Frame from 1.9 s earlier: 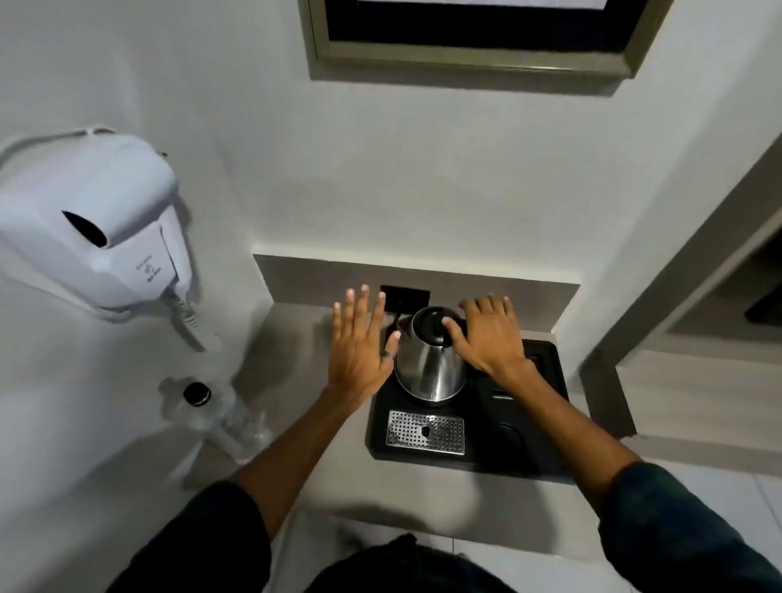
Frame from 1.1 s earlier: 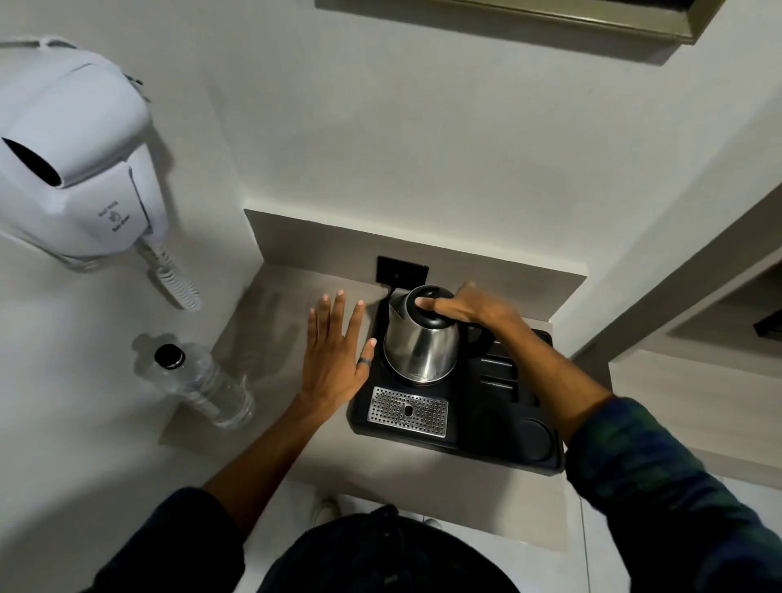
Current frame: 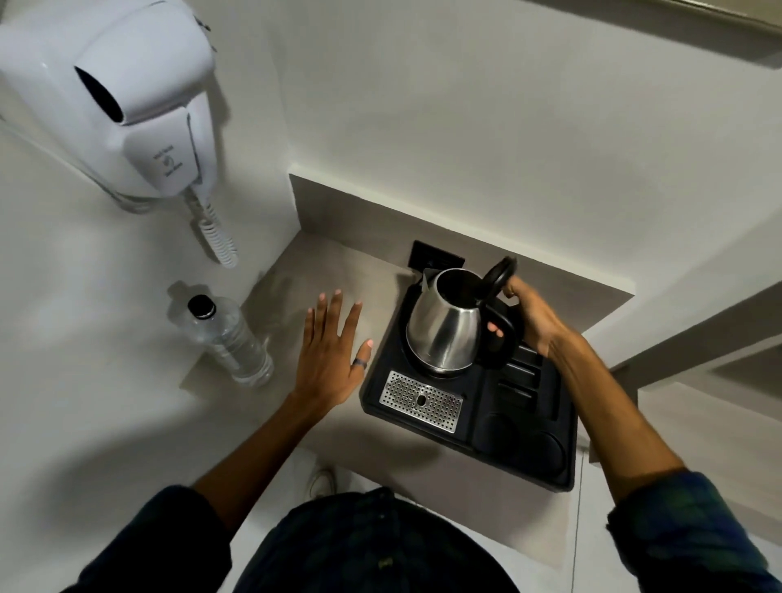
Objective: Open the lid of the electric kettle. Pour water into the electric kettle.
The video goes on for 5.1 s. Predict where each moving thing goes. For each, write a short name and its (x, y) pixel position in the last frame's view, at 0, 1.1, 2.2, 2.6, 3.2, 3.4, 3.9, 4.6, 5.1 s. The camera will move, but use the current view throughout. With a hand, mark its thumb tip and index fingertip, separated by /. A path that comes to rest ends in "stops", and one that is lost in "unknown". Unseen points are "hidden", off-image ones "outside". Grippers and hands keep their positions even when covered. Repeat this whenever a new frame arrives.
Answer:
stainless steel electric kettle: (445, 325) (337, 316) (318, 321) stops
clear plastic water bottle: (227, 341) (227, 341) (227, 341) (227, 341) (227, 341) (228, 338) (261, 315) (241, 331) (238, 330)
black bottle cap: (202, 307) (202, 307) (203, 301) (313, 382) (309, 390) stops
left hand: (365, 343)/(353, 302) (329, 338)/(308, 295) (204, 310)/(195, 288) (320, 375)/(306, 364) (271, 397)/(232, 387) (270, 347)/(214, 336) (285, 334)/(257, 294) (259, 350)/(250, 319) (260, 352)/(247, 323)
right hand: (500, 275)/(488, 291) (358, 281)/(364, 282) (338, 305)/(348, 258) stops

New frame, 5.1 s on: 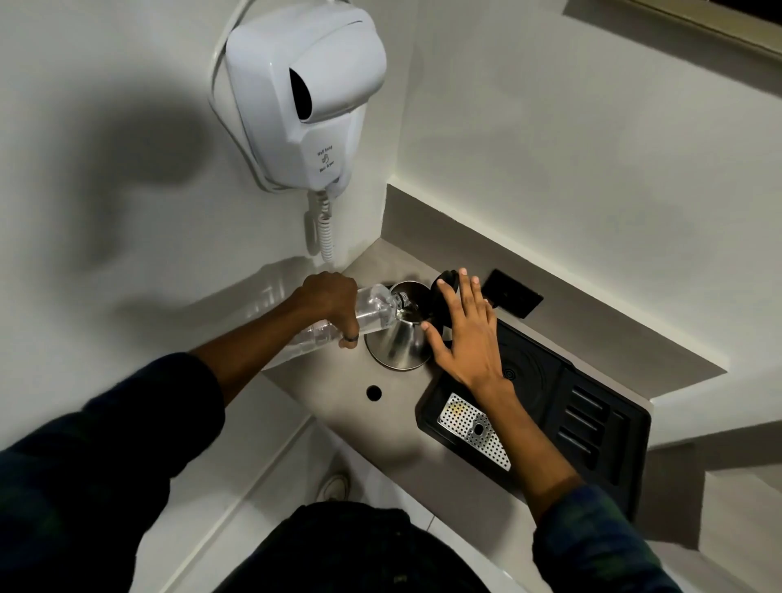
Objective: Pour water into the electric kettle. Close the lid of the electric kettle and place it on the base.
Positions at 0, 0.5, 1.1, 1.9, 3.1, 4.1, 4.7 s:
clear plastic water bottle: (334, 323) (338, 320) (343, 307) (322, 325) stops
black bottle cap: (374, 393) (374, 393) (374, 393) (374, 393) (330, 295) (314, 290) (314, 290)
left hand: (349, 348)/(341, 317) (362, 343)/(347, 303) (368, 325)/(342, 292) (354, 351)/(309, 317) (341, 300)/(321, 290) (362, 318)/(317, 272) (412, 331)/(386, 278)
right hand: (427, 322)/(445, 278) (426, 323)/(444, 279) (416, 308)/(427, 274) (390, 323)/(397, 280) (415, 338)/(434, 304) (414, 336)/(430, 301) (434, 311)/(439, 295)

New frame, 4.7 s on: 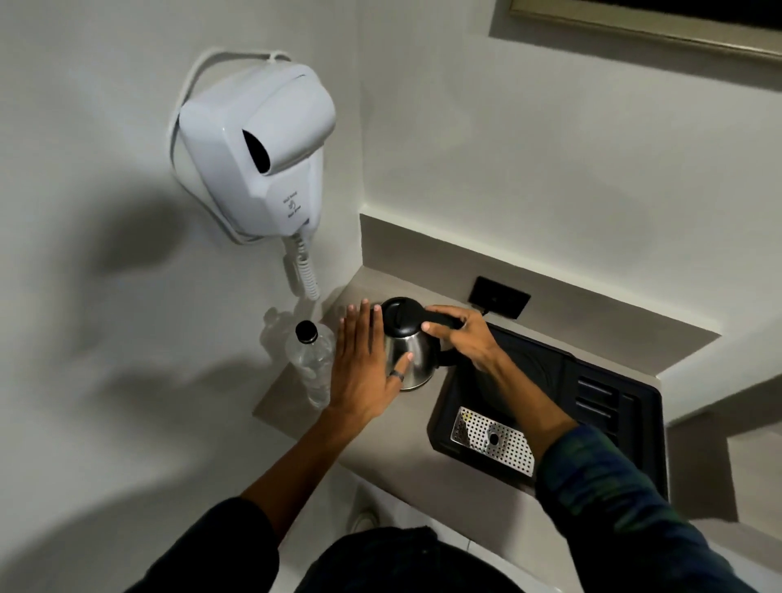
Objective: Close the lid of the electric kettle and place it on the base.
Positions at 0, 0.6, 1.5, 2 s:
stainless steel electric kettle: (406, 347) (518, 345) (529, 362) (533, 368)
left hand: (408, 354)/(372, 306) (464, 338)/(440, 292) (483, 348)/(464, 304) (482, 349)/(464, 305)
right hand: (425, 329)/(428, 312) (563, 339)/(569, 316) (577, 348)/(576, 330) (579, 355)/(579, 337)

